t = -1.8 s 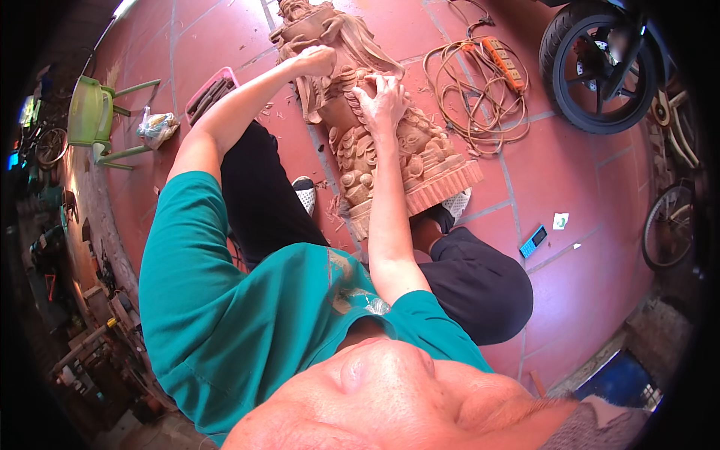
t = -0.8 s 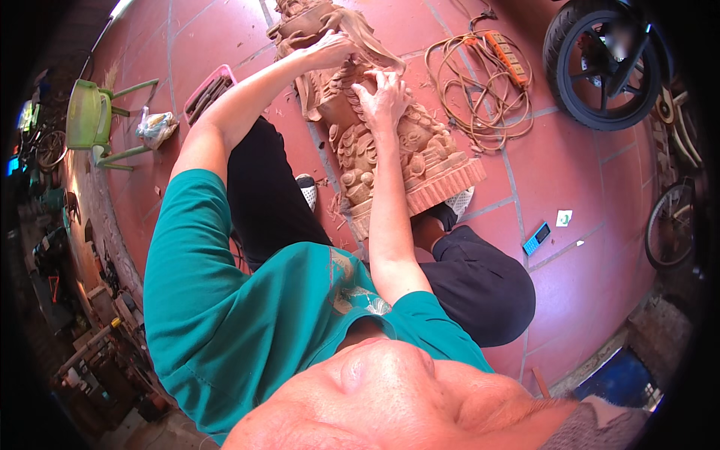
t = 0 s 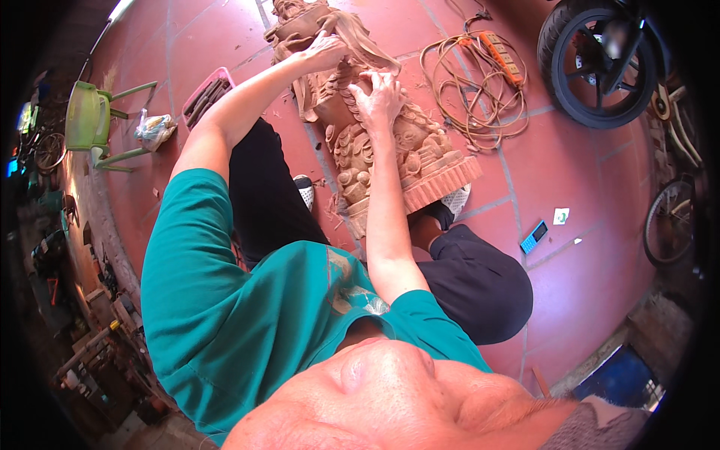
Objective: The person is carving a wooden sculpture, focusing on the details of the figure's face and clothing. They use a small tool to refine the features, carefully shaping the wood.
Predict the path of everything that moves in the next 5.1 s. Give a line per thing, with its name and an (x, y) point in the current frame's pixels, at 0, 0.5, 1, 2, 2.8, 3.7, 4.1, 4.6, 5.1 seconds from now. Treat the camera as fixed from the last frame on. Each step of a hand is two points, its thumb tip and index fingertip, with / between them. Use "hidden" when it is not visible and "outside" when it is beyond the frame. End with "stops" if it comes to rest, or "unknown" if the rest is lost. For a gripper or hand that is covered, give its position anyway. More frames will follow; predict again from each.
small thin carving tool: (348, 57) (340, 58) (334, 58) (349, 63) (370, 56) (358, 59) (355, 64) (352, 68) (350, 58)
left hand: (335, 57)/(342, 58) (328, 54)/(335, 54) (328, 52)/(333, 55) (333, 61)/(344, 60) (363, 57)/(365, 52) (315, 27)/(320, 15) (303, 51)/(305, 45) (292, 67)/(294, 64) (297, 64)/(299, 58)
right hand: (351, 89)/(364, 76) (349, 88)/(363, 77) (351, 87)/(366, 76) (351, 88)/(364, 77) (377, 57)/(365, 55) (356, 63)/(356, 59) (354, 65)/(355, 61) (350, 68)/(351, 64) (352, 56)/(355, 53)

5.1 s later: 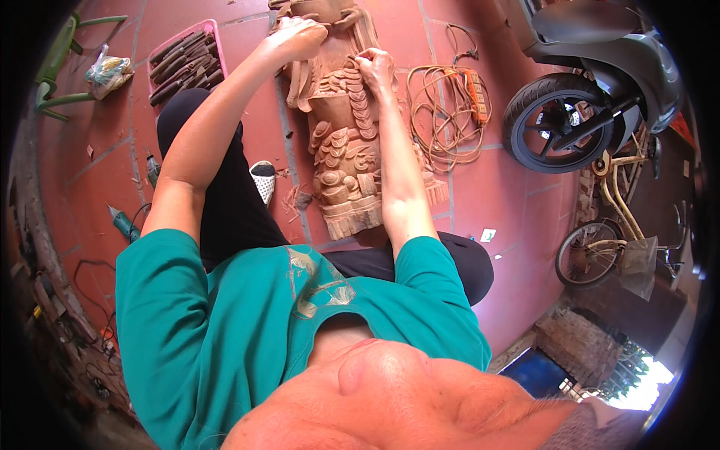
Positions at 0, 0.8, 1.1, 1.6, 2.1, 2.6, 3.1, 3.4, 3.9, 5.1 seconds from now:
right hand: (356, 57)/(358, 54) (350, 60)/(349, 57) (351, 59)/(349, 58) (355, 68)/(351, 67) (352, 66)/(348, 65) (356, 60)/(353, 57) (352, 63)/(347, 63) (359, 64)/(353, 62) stops

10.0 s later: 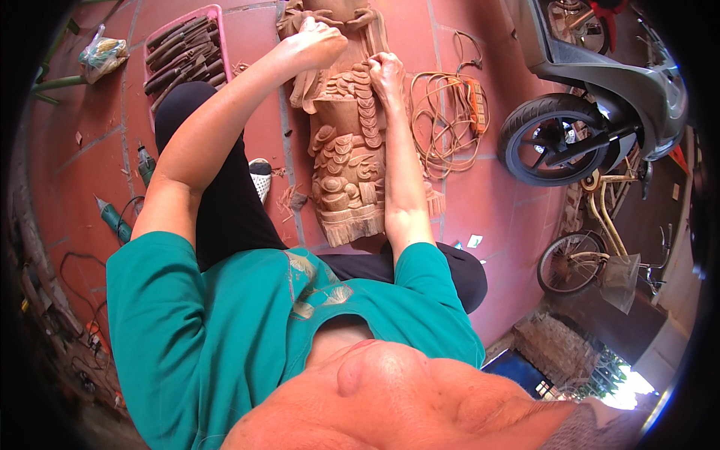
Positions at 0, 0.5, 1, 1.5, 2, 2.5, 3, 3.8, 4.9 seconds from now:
small thin carving tool: (369, 63) (371, 64) (375, 54) (354, 45) (349, 53) (349, 57) (341, 57) (333, 62) hidden
left hand: (321, 51)/(325, 52) (319, 50)/(323, 50) (371, 54)/(367, 46) (361, 37)/(354, 38) (347, 52)/(348, 48) (346, 53)/(346, 52) (339, 53)/(339, 52) (329, 54)/(333, 56) (326, 61)/(325, 61)
right hand: (372, 61)/(371, 60) (373, 64)/(371, 63) (380, 47)/(374, 43) (395, 76)/(402, 73) (374, 76)/(377, 73) (370, 75)/(371, 74) (371, 76)/(372, 76) (375, 78)/(373, 77) (383, 77)/(380, 73)

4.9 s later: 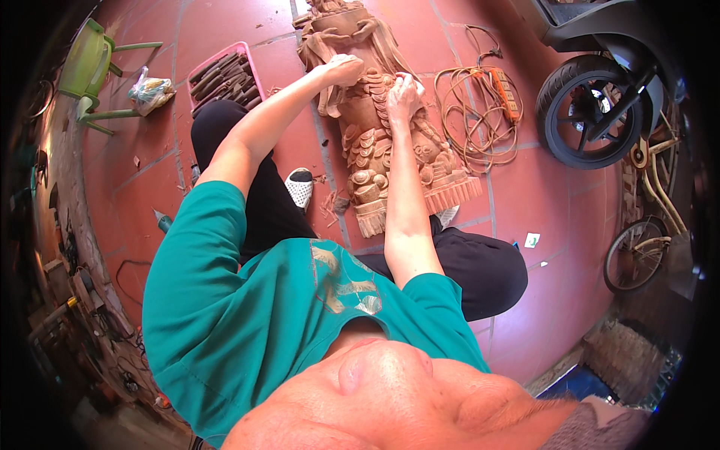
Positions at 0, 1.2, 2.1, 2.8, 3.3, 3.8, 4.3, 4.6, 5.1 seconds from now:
left hand: (347, 74)/(347, 74) outside/(282, 7) outside/(280, 0) outside outside/(280, 0) outside outside outside (296, 10)/(292, 9)
right hand: (399, 77)/(397, 74) (390, 76)/(393, 74) (393, 80)/(397, 78) (391, 79)/(395, 78) (391, 80)/(396, 79) (393, 79)/(397, 79) (394, 80)/(398, 79) (377, 76)/(386, 74) (360, 85)/(369, 76)

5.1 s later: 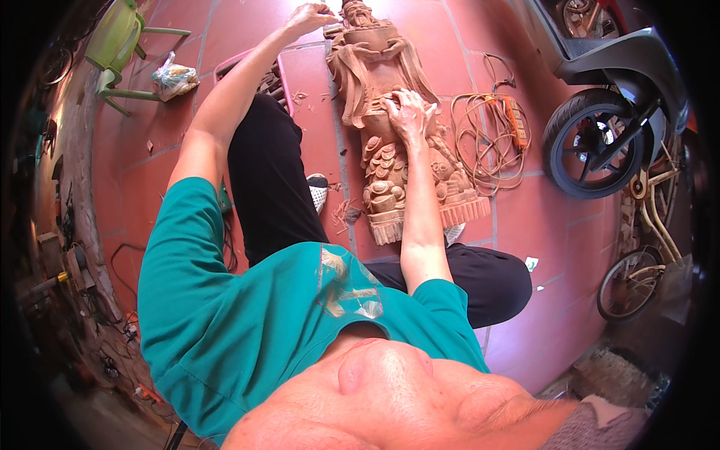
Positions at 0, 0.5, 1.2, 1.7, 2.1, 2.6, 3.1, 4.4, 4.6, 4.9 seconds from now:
small thin carving tool: (339, 19) hidden hidden hidden hidden hidden hidden (321, 46) stops
left hand: (334, 20)/(329, 19) (362, 56)/(346, 41) (357, 60)/(346, 48) (349, 62)/(337, 53) (339, 72)/(329, 66) (313, 74)/(308, 70) (288, 42)/(287, 40) (318, 47)/(319, 48) stops
right hand: (386, 101)/(394, 94) (392, 106)/(399, 93) (396, 108)/(399, 94) (390, 112)/(391, 99) (384, 118)/(381, 107) (382, 122)/(389, 104) (387, 136)/(394, 112) (383, 123)/(390, 111) stops

